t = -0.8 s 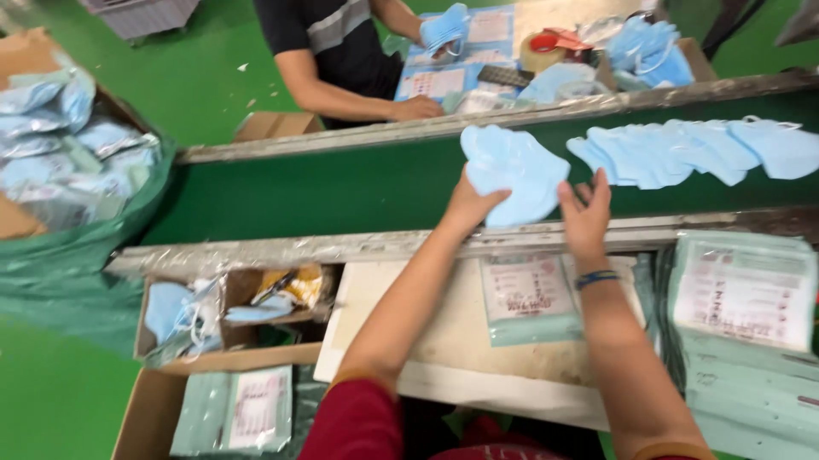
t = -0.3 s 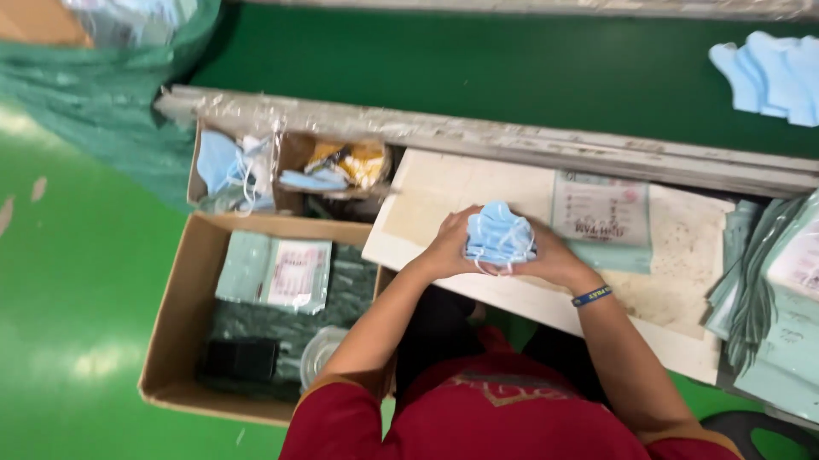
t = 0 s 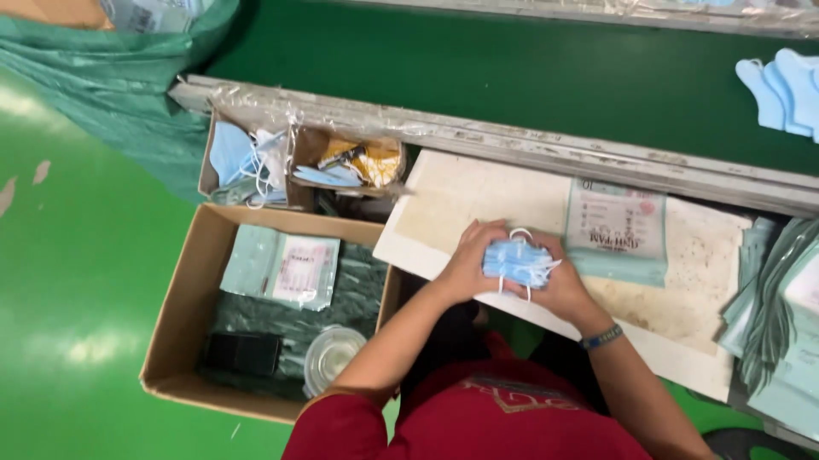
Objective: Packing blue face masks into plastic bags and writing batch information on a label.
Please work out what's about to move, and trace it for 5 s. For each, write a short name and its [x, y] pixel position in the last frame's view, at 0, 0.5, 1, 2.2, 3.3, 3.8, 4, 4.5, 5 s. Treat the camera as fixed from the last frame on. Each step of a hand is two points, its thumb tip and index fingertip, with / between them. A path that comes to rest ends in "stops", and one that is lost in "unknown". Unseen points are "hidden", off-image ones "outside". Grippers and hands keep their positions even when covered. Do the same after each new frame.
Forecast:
stack of blue face masks: [518, 262] [518, 261] [554, 248] [530, 249] [552, 238] [553, 237] [552, 241] [548, 240] [544, 233]
single blue face mask: [325, 178] [325, 178] [299, 179] [523, 239] [282, 195] [355, 140] [355, 140] [317, 104] [250, 114]
single blue face mask: [340, 171] [340, 171] [340, 171] [340, 171] [340, 171] [340, 171] [328, 173] [297, 122] [233, 129]
left hand: [515, 282]/[508, 230] [512, 291]/[507, 237] [356, 172]/[353, 150] [527, 293]/[531, 265] [257, 192]/[253, 185] [337, 168]/[334, 167] [342, 176]/[343, 168] [293, 108]/[290, 109] [219, 118]/[224, 106]
right hand: [507, 277]/[524, 227] [527, 285]/[546, 222] [545, 275]/[545, 241] [547, 247]/[530, 240] [555, 251]/[550, 233] [560, 251]/[555, 231] [558, 254]/[552, 236] [554, 254]/[549, 234] [554, 242]/[548, 221]

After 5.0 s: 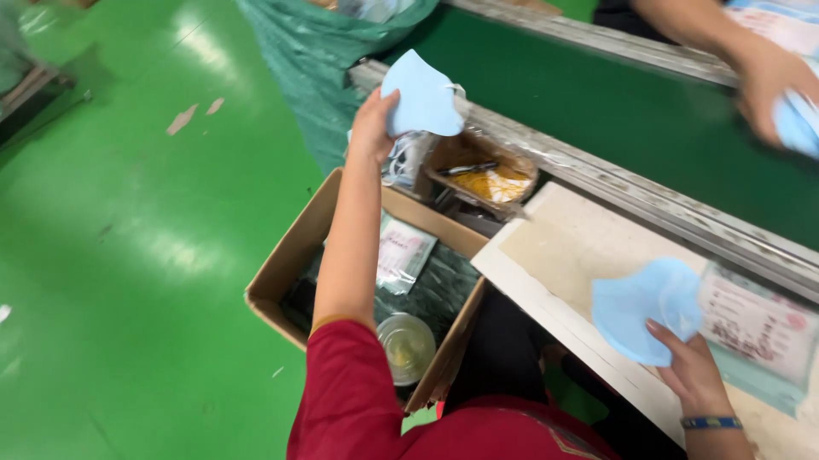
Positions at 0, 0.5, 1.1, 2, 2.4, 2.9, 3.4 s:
stack of blue face masks: [646, 310] [631, 318] [587, 318] [493, 305] [616, 363] [624, 428] [635, 339]
single blue face mask: [421, 98] [410, 126] stops
single blue face mask: [417, 106] [656, 309] hidden hidden hidden hidden hidden
printed plastic packaging bag: [755, 335] [755, 335] [755, 335] [755, 335] [741, 347] [766, 369] [783, 393]
left hand: [395, 94]/[402, 84] [603, 354]/[643, 336] [582, 313]/[599, 285] [542, 302]/[554, 277] [595, 350]/[637, 334] [604, 414]/[630, 406] [635, 340]/[640, 327]
right hand: [656, 323]/[656, 301] [689, 333]/[649, 307] [590, 338]/[599, 313] [715, 372]/[707, 354] [680, 389]/[682, 387] [695, 371]/[682, 360] [639, 353]/[674, 324]

